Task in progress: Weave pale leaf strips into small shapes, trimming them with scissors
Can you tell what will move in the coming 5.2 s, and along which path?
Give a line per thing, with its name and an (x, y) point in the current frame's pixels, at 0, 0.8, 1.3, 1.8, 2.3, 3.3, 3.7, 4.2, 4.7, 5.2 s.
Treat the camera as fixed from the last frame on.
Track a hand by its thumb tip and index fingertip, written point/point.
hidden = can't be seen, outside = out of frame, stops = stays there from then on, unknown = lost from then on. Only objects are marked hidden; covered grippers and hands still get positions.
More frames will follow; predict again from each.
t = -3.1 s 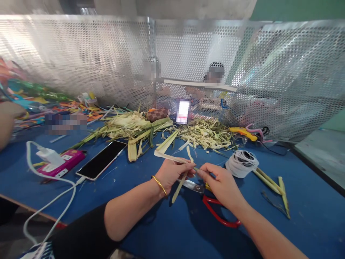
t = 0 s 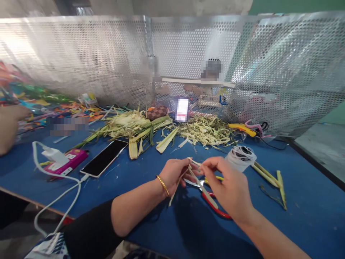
pale woven leaf strips: (190, 167) (188, 167) (194, 166) (190, 161) (195, 164) (191, 159) (191, 160) (186, 158) (192, 163) (196, 165)
left hand: (192, 159)/(198, 169) (191, 157)/(196, 161) (192, 158)/(198, 162) (195, 159)/(195, 157) (201, 166)/(198, 167) (194, 157)/(192, 162) (194, 159)/(191, 165) (190, 155)/(190, 160) (198, 160)/(195, 169) (202, 168)/(200, 172)
right hand: (205, 166)/(204, 170) (186, 185)/(177, 182) (198, 162)/(197, 168) (195, 164)/(196, 171) (198, 168)/(195, 173) (206, 160)/(205, 156) (209, 159)/(205, 161) (196, 174)/(196, 183) (209, 156)/(205, 158) (200, 165)/(201, 174)

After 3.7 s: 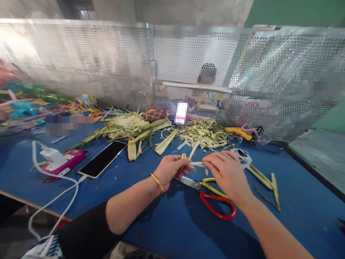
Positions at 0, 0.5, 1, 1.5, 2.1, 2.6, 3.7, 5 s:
pale woven leaf strips: (189, 162) (184, 160) (190, 165) (194, 167) (193, 168) (193, 178) (195, 173) (190, 162)
left hand: (192, 160)/(190, 166) (188, 156)/(188, 162) (196, 162)/(193, 171) (199, 170)/(198, 173) (194, 170)/(197, 174) (195, 180)/(197, 187) (200, 171)/(202, 179) (197, 161)/(196, 167)
right hand: (206, 161)/(202, 163) (194, 176)/(194, 184) (207, 158)/(203, 160) (198, 166)/(198, 175) (196, 168)/(196, 177) (195, 169)/(194, 173) (202, 162)/(202, 166) (188, 187)/(183, 183)

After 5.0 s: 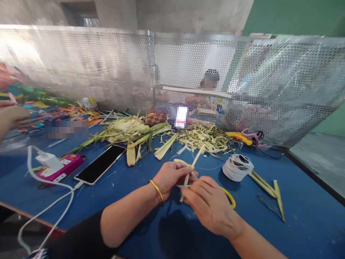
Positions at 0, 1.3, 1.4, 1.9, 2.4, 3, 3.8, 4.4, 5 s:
pale woven leaf strips: (191, 169) (195, 182) (195, 183) (200, 190) (195, 186) (193, 174) (190, 168) (192, 170) (193, 176)
left hand: (198, 168)/(197, 174) (202, 179)/(197, 187) (202, 181)/(198, 189) (208, 201)/(203, 203) (204, 182)/(200, 190) (199, 171)/(192, 181) (195, 165)/(197, 171) (195, 169)/(194, 171) (198, 174)/(196, 180)
right hand: (189, 197)/(183, 192) (203, 165)/(209, 182) (209, 163)/(215, 178) (196, 174)/(201, 182) (201, 175)/(204, 183) (190, 188)/(183, 187) (198, 178)/(194, 173) (197, 178)/(197, 188) (202, 167)/(209, 184)

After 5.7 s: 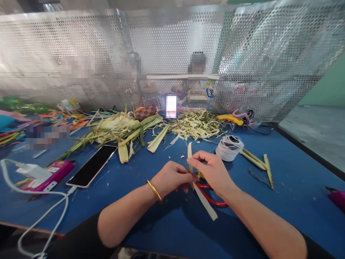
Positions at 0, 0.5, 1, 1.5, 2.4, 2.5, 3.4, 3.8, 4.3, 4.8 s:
pale woven leaf strips: (192, 178) (188, 169) (183, 158) (183, 158) (183, 160) (183, 160) (188, 168) (188, 167) (190, 167) (193, 149)
left hand: (200, 177)/(195, 187) (193, 163)/(192, 173) (187, 155)/(189, 160) (190, 160)/(187, 157) (187, 158)/(186, 163) (188, 159)/(186, 164) (192, 168)/(190, 173) (197, 174)/(192, 184) (195, 163)/(196, 172) (195, 148)/(194, 151)
right hand: (188, 160)/(191, 167) (195, 161)/(196, 166) (187, 172)/(178, 169) (185, 178)/(180, 179) (190, 162)/(192, 170) (191, 162)/(195, 171) (191, 157)/(196, 167) (187, 163)/(187, 168) (200, 148)/(196, 149) (196, 150)/(193, 149)

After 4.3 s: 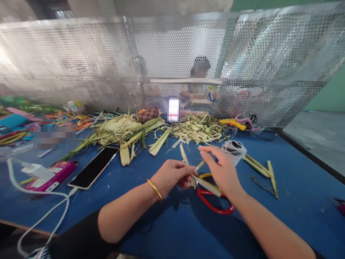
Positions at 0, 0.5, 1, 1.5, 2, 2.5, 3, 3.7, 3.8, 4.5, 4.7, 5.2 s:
pale woven leaf strips: (191, 172) (194, 153) (191, 151) (187, 150) (189, 150) (190, 150) (191, 150) (192, 152) (191, 151) (196, 151) (196, 150) (191, 151)
left hand: (197, 168)/(197, 177) (197, 152)/(196, 155) (190, 146)/(194, 152) (190, 147)/(192, 151) (188, 153)/(194, 151) (193, 156)/(197, 153) (193, 154)/(197, 155) (194, 153)/(193, 155) (194, 153)/(192, 155) (197, 154)/(199, 150) (193, 148)/(199, 151) (195, 148)/(197, 150)
right hand: (202, 152)/(198, 153) (198, 155)/(194, 153) (198, 153)/(192, 150) (196, 151)/(191, 146) (193, 158)/(185, 155) (194, 154)/(193, 151) (192, 155)/(190, 150) (198, 154)/(192, 148) (196, 156)/(192, 148) (202, 153)/(195, 152) (204, 154)/(195, 150) (201, 155)/(192, 152)

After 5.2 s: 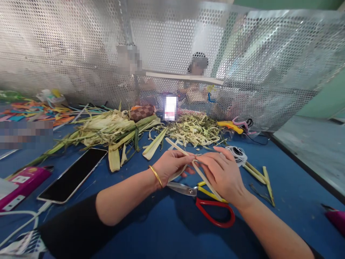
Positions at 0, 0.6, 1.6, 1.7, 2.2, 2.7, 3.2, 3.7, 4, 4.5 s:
pale woven leaf strips: (193, 159) (198, 177) (191, 161) (192, 161) (192, 162) (195, 164) (190, 160) (197, 165) (193, 161) (192, 158)
left hand: (197, 157)/(198, 158) (207, 174)/(203, 182) (195, 161)/(200, 159) (195, 161)/(200, 158) (199, 164)/(199, 162) (201, 163)/(198, 160) (194, 158)/(193, 154) (207, 171)/(205, 174) (200, 163)/(197, 165) (196, 158)/(196, 160)
right hand: (204, 165)/(194, 161) (210, 158)/(203, 159) (198, 169)/(193, 167) (198, 169)/(193, 166) (191, 178)/(183, 177) (197, 159)/(199, 166) (197, 172)/(186, 171) (202, 160)/(204, 168) (201, 162)/(200, 164) (200, 162)/(199, 158)

